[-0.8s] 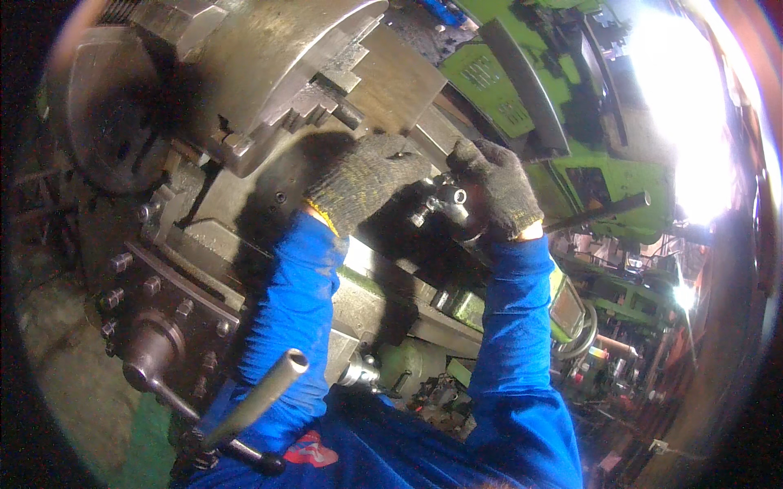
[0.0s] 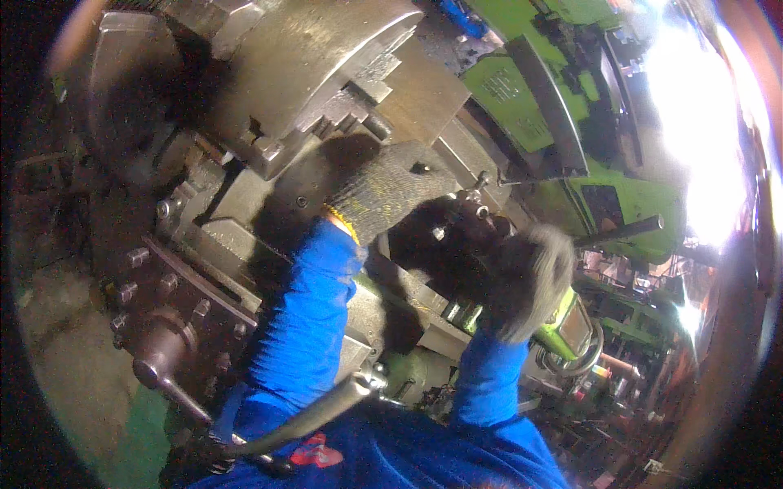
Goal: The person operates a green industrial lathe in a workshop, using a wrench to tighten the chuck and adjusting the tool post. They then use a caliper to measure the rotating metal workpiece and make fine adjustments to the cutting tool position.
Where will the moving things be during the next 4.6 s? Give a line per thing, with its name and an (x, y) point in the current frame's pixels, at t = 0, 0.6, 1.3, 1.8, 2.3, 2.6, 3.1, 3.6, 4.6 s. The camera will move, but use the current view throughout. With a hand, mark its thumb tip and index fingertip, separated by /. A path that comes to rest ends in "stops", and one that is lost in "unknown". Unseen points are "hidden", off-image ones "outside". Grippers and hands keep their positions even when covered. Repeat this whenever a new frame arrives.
left hand: (439, 186)/(443, 178) (436, 189)/(441, 182) (431, 190)/(444, 182) (428, 191)/(444, 182) (427, 193)/(445, 182) (422, 191)/(446, 182) (427, 190)/(442, 182) (435, 192)/(454, 181) (424, 189)/(443, 176)
right hand: (522, 234)/(517, 233) (445, 218)/(429, 197) (396, 213)/(413, 196) (400, 214)/(420, 196) (409, 216)/(420, 195) (411, 219)/(423, 202) (404, 220)/(419, 200) (400, 221)/(424, 200) (449, 227)/(422, 213)

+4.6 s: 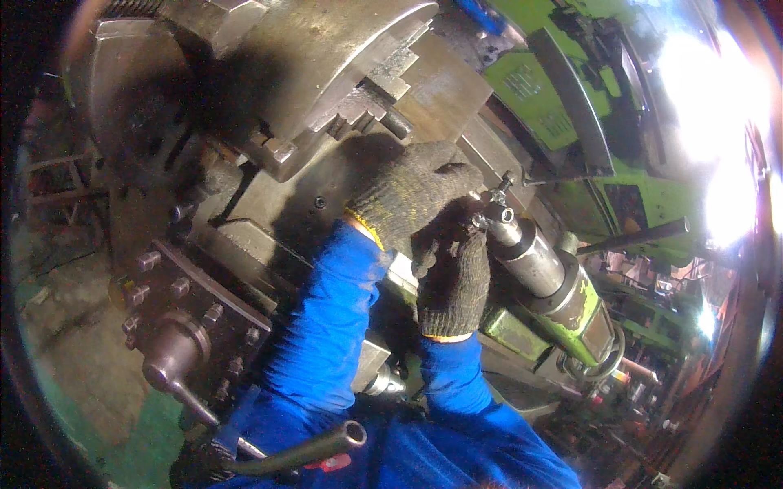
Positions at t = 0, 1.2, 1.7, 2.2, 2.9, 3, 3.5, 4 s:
left hand: (450, 191)/(469, 178) (459, 194)/(473, 182) (451, 193)/(466, 179) (453, 191)/(468, 180) (467, 190)/(474, 183) (464, 193)/(473, 184) (451, 193)/(468, 176) (448, 186)/(472, 180)
right hand: (474, 231)/(447, 216) (469, 253)/(446, 228) (443, 230)/(446, 216) (462, 226)/(455, 207) (486, 244)/(463, 218) (485, 243)/(463, 219) (458, 235)/(440, 229) (530, 176)/(525, 168)

